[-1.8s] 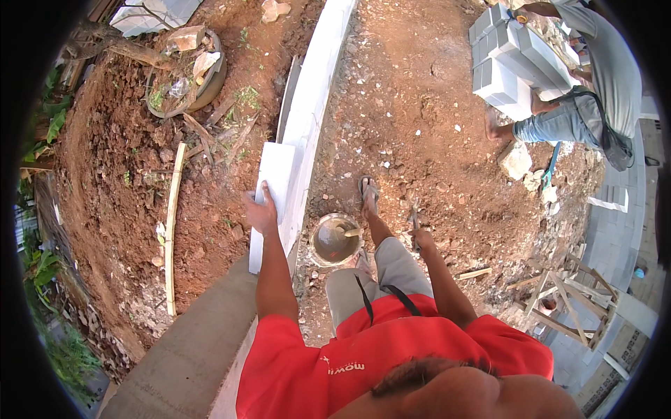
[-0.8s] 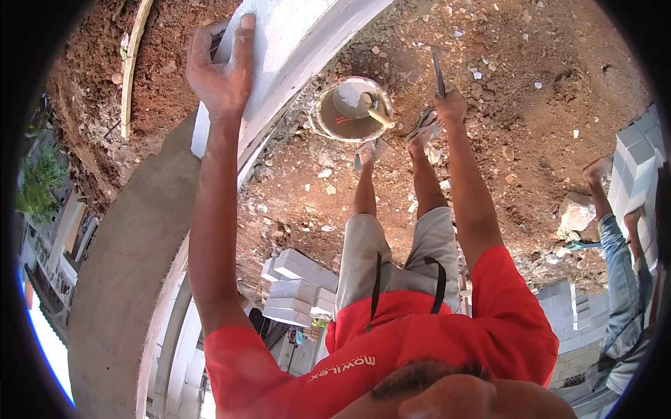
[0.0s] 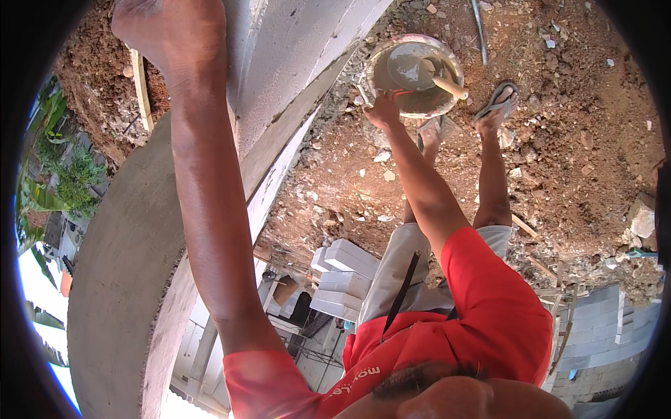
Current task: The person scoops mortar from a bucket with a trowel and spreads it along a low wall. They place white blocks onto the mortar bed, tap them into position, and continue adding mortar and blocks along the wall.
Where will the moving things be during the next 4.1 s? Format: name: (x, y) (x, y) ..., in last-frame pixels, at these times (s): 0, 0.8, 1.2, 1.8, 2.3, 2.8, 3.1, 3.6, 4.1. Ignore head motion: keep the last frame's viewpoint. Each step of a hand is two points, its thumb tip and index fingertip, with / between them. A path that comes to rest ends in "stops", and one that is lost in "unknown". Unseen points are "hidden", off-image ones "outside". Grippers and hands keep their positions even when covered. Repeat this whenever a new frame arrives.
mortar bucket: (413, 78) (457, 89) (628, 161) hidden hidden hidden hidden hidden hidden
right hand: (363, 107)/(381, 96) (451, 94)/(458, 101) (596, 172)/(595, 170) unknown

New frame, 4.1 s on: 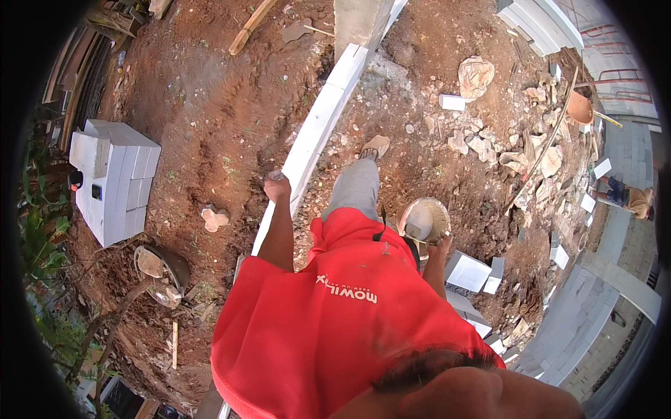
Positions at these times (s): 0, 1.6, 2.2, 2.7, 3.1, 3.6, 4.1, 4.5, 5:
mortar bucket: (426, 222) (383, 110) (377, 125) (377, 117) (380, 121) (385, 122) (373, 119) (373, 124) (389, 131)
wooden-handled trowel: (419, 241) (419, 241) (419, 241) (377, 110) (385, 99) (406, 110) (376, 96) (336, 87) (352, 71)
left hand: (279, 175)/(275, 174) (441, 147)/(444, 152) (385, 138)/(383, 147) (389, 129)/(383, 131) (391, 123)/(388, 125) (398, 131)/(393, 132) (394, 128)/(384, 131) (394, 134)/(385, 138) (408, 140)/(400, 145)
right hand: (442, 231)/(440, 234) (388, 104)/(393, 108) (386, 118)/(386, 113) (389, 103)/(379, 101) (390, 97)/(389, 93) (409, 102)/(411, 100) (385, 83)/(385, 83) (349, 85)/(346, 76) (362, 65)/(361, 57)

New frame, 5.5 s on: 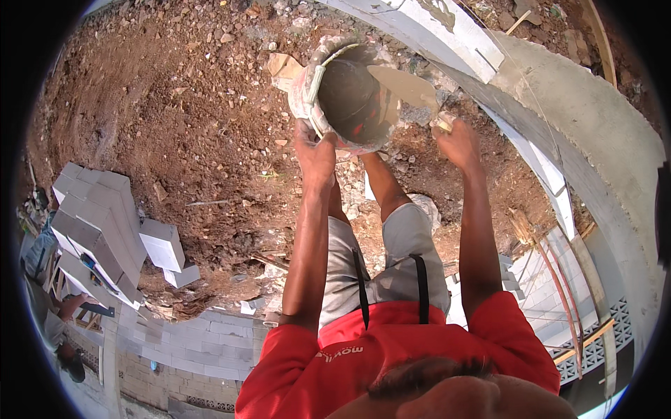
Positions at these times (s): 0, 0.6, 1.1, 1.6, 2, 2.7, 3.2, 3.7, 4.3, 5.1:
mortar bucket: (349, 96) (381, 86) (359, 83) (334, 97) (330, 94) (350, 91) (354, 76) (332, 61) (312, 71) (312, 71)
wooden-handled trowel: (421, 103) (403, 111) (494, 82) (489, 83) (460, 30) (394, 108) (438, 49) (445, 6) (507, 65) (395, 39)
left hand: (333, 137)/(322, 111) (353, 123)/(345, 105) (325, 125)/(315, 106) (306, 139)/(295, 125) (308, 135)/(298, 119) (334, 134)/(325, 121) (332, 110)/(324, 90) (312, 88)/(308, 76) (285, 100)/(278, 103) (320, 171)/(311, 173)
right hand: (434, 125)/(448, 129) (426, 135)/(425, 137) (487, 116)/(500, 117) (465, 114)/(484, 109) (455, 49)/(471, 48) (395, 121)/(404, 122) (455, 86)/(452, 81) (444, 36)/(461, 20) (483, 99)/(493, 92) (400, 63)/(416, 67)

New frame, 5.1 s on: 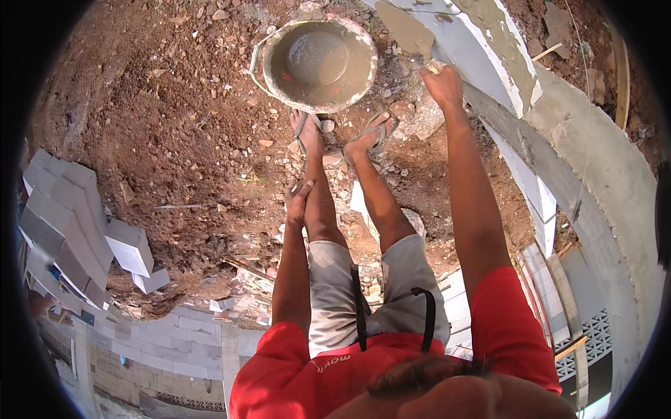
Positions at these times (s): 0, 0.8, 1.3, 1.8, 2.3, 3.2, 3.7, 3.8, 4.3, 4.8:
wooden-handled trowel: (415, 44) (503, 98) (359, 69) (353, 56) stops
left hand: (308, 181)/(297, 180) (296, 253)/(289, 249) (337, 283)/(330, 284) (212, 231)/(221, 230) (231, 265)/(227, 261) (238, 279)/(240, 274) (286, 271)/(290, 267) (299, 267)/(303, 262) (256, 295)/(260, 285) (162, 269)/(167, 256)
right hand: (419, 72)/(433, 79) (503, 118)/(510, 124) (387, 108)/(396, 99) (461, 89)/(448, 94) (495, 106)/(496, 113) (387, 104)/(395, 107) (366, 163)/(376, 163) (396, 146)/(404, 150) (320, 191)/(319, 187) (455, 187)/(441, 172)

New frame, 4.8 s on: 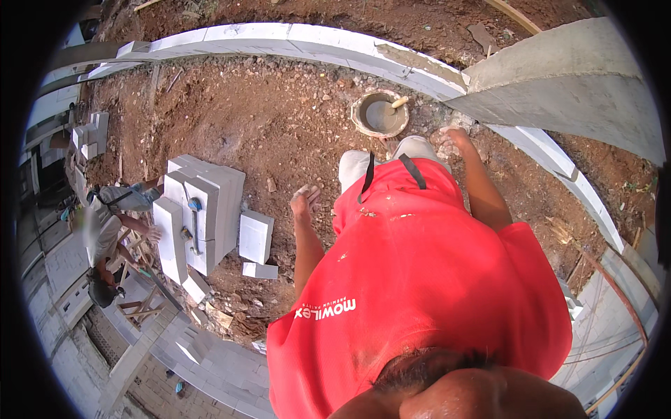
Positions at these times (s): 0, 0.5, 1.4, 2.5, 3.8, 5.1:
short white block: (256, 236) (256, 236) (256, 236) (256, 236) (267, 241) (288, 203)
left hand: (305, 186)/(309, 184) (312, 180)/(314, 185) (322, 213)/(321, 211) (265, 243)/(266, 244) (262, 239)/(268, 236) (313, 223)/(295, 205)
right hand: (444, 130)/(439, 129) (441, 165)/(443, 166) (388, 109)/(394, 112) (394, 220)/(404, 218) (391, 197)/(394, 196) (338, 198)/(327, 174)

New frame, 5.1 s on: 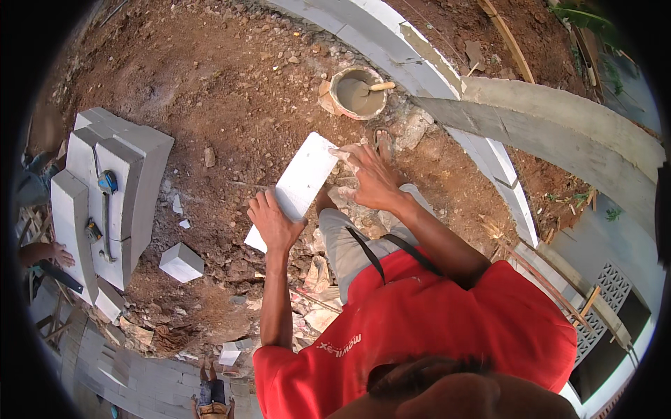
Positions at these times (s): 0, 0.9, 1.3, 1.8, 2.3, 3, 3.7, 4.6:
short white block: (294, 191) (442, 170) (433, 176) (405, 201) (389, 203) (323, 233) (206, 238) (198, 244)
long white block: (73, 235) (73, 235) (73, 235) (73, 235) (73, 235) (73, 235) (73, 235) (89, 206)
left hand: (297, 219)/(273, 192) (444, 177)/(438, 143) (428, 186)/(415, 154) (389, 223)/(368, 202) (391, 202)/(379, 168) (332, 224)/(313, 244) (202, 247)/(199, 267) (96, 220)/(83, 249)
right hand: (348, 188)/(339, 154) (466, 150)/(454, 123) (459, 144)/(442, 123) (414, 190)/(392, 181) (429, 175)/(418, 146) (450, 130)/(447, 128) (402, 119)/(397, 116) (417, 142)/(414, 140)

